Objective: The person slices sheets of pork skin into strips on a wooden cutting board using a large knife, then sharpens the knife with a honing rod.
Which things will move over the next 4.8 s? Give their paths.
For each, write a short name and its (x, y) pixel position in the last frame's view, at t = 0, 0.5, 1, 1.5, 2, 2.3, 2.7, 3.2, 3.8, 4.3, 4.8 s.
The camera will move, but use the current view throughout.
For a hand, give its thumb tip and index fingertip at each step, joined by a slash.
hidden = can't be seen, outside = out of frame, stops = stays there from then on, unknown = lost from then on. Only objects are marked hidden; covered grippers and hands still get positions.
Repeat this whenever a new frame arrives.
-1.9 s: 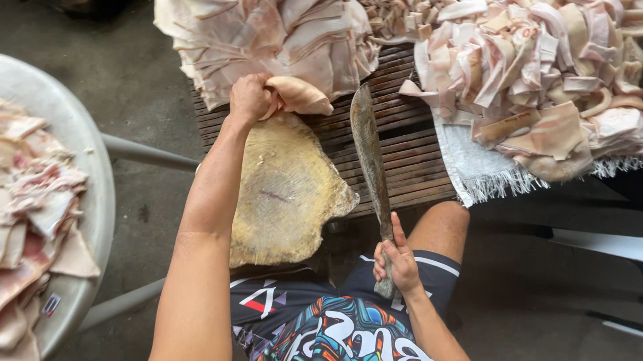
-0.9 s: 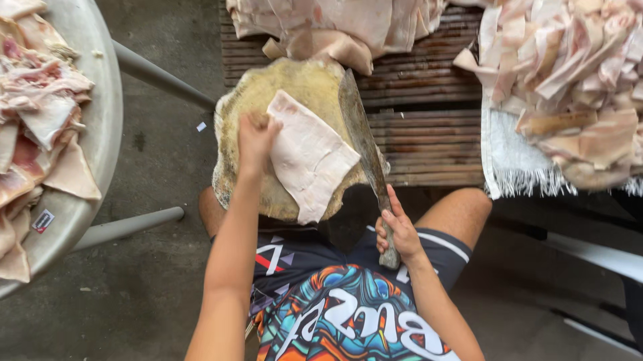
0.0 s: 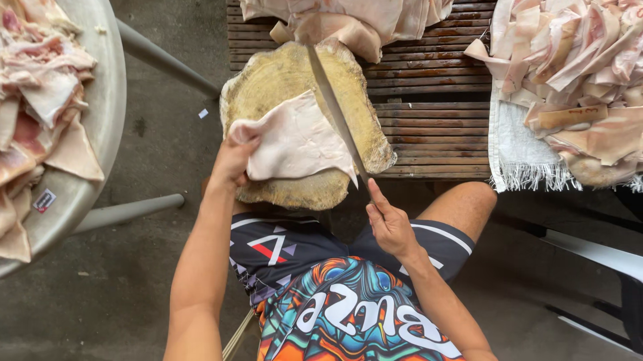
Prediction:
large machete knife: (342, 128) (327, 133) (321, 130) (322, 135) (331, 128) (360, 115) (334, 128) (317, 129) (324, 133) (305, 146) (339, 127)
wide pale pork skin sheet: (296, 142) (293, 142) (290, 142) (289, 143) (283, 147) (282, 148) (287, 150) (296, 148) (294, 145) (297, 150) (300, 149)
left hand: (260, 141)/(260, 133) (256, 132)/(256, 126) (257, 138)/(258, 131) (260, 141)/(260, 134) (251, 151)/(250, 143) (249, 147)/(248, 139) (259, 145)/(258, 137) (270, 148)/(267, 137) (269, 148)/(267, 137) (268, 155)/(269, 147) (267, 153)/(269, 146)
right hand: (370, 210)/(373, 182) (352, 202)/(353, 175) (345, 201)/(344, 171) (347, 209)/(345, 185) (358, 205)/(359, 174) (371, 226)/(384, 209) (364, 205)/(365, 175) (350, 211)/(348, 180) (356, 209)/(355, 183) (336, 216)/(333, 189) (357, 224)/(360, 205)

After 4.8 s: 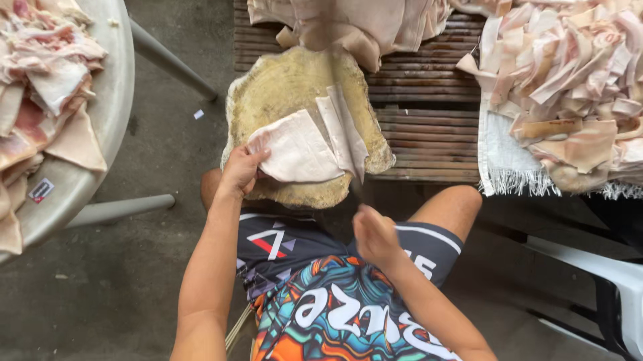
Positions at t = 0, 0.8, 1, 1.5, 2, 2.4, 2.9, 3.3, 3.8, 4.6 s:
large machete knife: (344, 125) (297, 145) (302, 135) (307, 153) (295, 145) (331, 113) (304, 139) (288, 143) (397, 126) (321, 188)
wide pale pork skin sheet: (301, 146) (298, 145) (294, 151) (300, 149) (306, 146) (306, 140) (298, 141) (315, 139) stops
left hand: (267, 150)/(269, 143) (267, 159)/(261, 149) (266, 160)/(259, 147) (267, 159)/(262, 146) (278, 161)/(274, 149) (276, 160)/(271, 153) (274, 159)/(268, 154) (276, 172)/(275, 172) (274, 174)/(272, 174) (287, 154)/(272, 142)
right hand: (355, 222)/(360, 202) (331, 217)/(326, 190) (349, 226)/(345, 196) (338, 216)/(335, 191) (335, 217)/(331, 190) (371, 243)/(374, 215) (341, 209)/(338, 184) (326, 216)/(323, 190) (375, 252)/(388, 243) (360, 247)/(354, 218)

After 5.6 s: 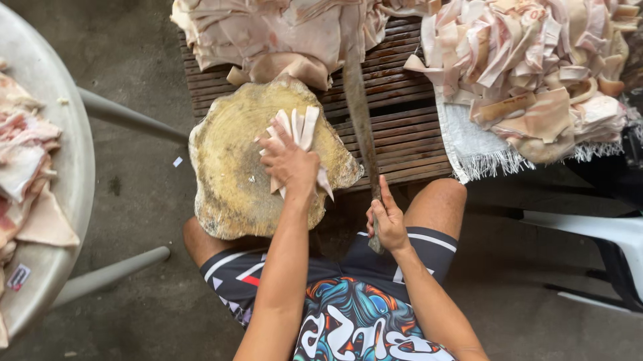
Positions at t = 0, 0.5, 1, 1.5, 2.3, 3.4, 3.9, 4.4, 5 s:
large machete knife: (365, 140) (339, 150) (517, 92) (348, 145) (348, 156) (379, 141) (347, 163) stops
wide pale pork skin sheet: (296, 145) (295, 152) (477, 34) hidden hidden hidden hidden hidden hidden
long narrow pork skin sheet: (289, 68) (289, 68) (289, 68) (289, 68) (289, 68) (280, 132) (285, 173) (292, 169) (279, 174)
left hand: (312, 154)/(267, 119) (284, 161)/(268, 136) (488, 35)/(466, 22) (279, 164)/(280, 157) (276, 118)/(273, 110) (256, 145)/(232, 113) (242, 196)/(231, 177) (269, 216)/(261, 194) (240, 192)/(232, 186)
right hand: (376, 203)/(384, 175) (362, 211)/(363, 185) (478, 180)/(507, 156) (366, 213)/(370, 179) (363, 217)/(363, 194) (381, 211)/(376, 184) (362, 223)/(356, 201) (362, 216)/(355, 197) (364, 216)/(356, 198)

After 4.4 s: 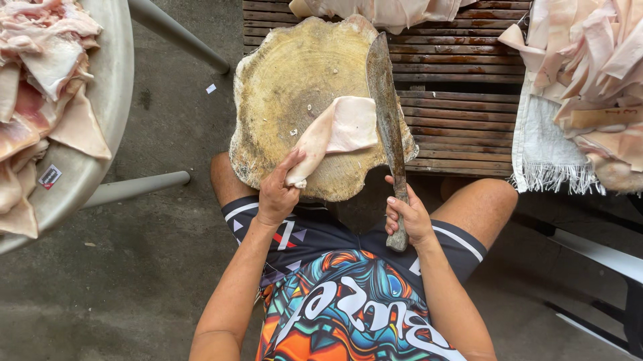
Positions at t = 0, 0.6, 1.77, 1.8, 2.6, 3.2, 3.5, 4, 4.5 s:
large machete knife: (390, 132) (389, 135) (367, 106) (366, 107) (351, 106) (358, 106) (333, 114) (436, 114) (360, 105)
long narrow pork skin sheet: (332, 132) (315, 133) (320, 135) (321, 135) (315, 145) (305, 139) (312, 143) (315, 145) (315, 139)
left hand: (298, 176)/(297, 151) (273, 144)/(265, 135) (266, 150)/(275, 149) (266, 150)/(275, 150) (268, 153)/(269, 149) (270, 153)/(275, 150) (279, 151)/(282, 148) (277, 157)/(281, 153) (289, 144)/(293, 139)
right hand: (391, 199)/(388, 177) (393, 200)/(388, 179) (383, 199)/(388, 175) (378, 196)/(385, 167) (380, 209)/(386, 178) (380, 196)/(382, 167) (363, 208)/(364, 179) (403, 247)/(434, 250) (382, 189)/(386, 161)

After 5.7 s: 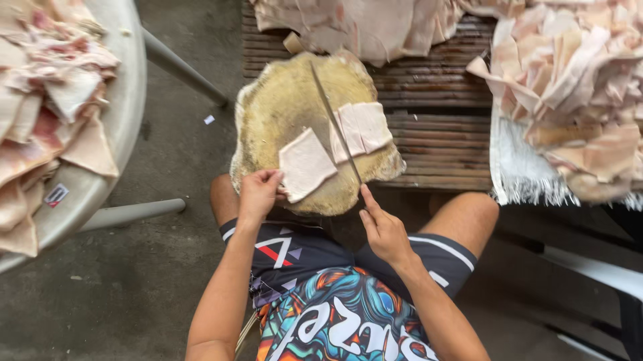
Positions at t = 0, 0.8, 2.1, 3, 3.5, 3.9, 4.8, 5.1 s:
large machete knife: (340, 132) (363, 123) (309, 136) (310, 135) (313, 148) (296, 136) (311, 158) (314, 156)
long narrow pork skin sheet: (307, 163) (310, 160) (339, 121) stops
left hand: (280, 166)/(284, 167) (283, 166)/(287, 167) (291, 179)/(292, 182) (301, 181)/(296, 178) (293, 181)/(292, 183) (294, 178)/(293, 180) (250, 168)/(283, 146) (250, 169)/(289, 150)
right hand: (364, 209)/(366, 179) (367, 240)/(382, 227) (349, 224)/(347, 196) (362, 227)/(360, 196) (349, 218)/(347, 191) (355, 237)/(344, 222) (350, 217)/(348, 189) (351, 214)/(348, 188)

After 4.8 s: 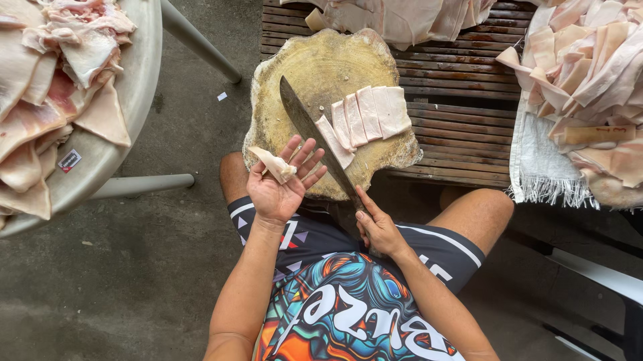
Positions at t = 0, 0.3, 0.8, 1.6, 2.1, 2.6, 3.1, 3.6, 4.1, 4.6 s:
large machete knife: (325, 152) (327, 150) (324, 153) (324, 153) (299, 149) (308, 138) (302, 135) (306, 154) (374, 128) (420, 125)
long narrow pork skin sheet: (362, 118) (362, 118) (362, 118) (362, 118) (362, 118) (362, 118) (362, 118) (362, 118) (362, 118) (436, 114)
left hand: (264, 157)/(299, 137) (264, 158)/(304, 143) (319, 167)/(317, 163) (291, 170)/(286, 158) (288, 181)/(291, 175) (278, 182)/(289, 174) (286, 181)/(288, 175) (290, 172)/(291, 168) (312, 159)/(305, 154) (336, 139)/(338, 117)
right hand: (359, 215)/(358, 187) (360, 212)/(359, 186) (357, 212)/(355, 186) (356, 209)/(353, 185) (337, 221)/(335, 192) (352, 239)/(351, 221) (346, 232)/(345, 204) (343, 227)/(340, 199) (375, 212)/(386, 183) (399, 203)/(418, 177)

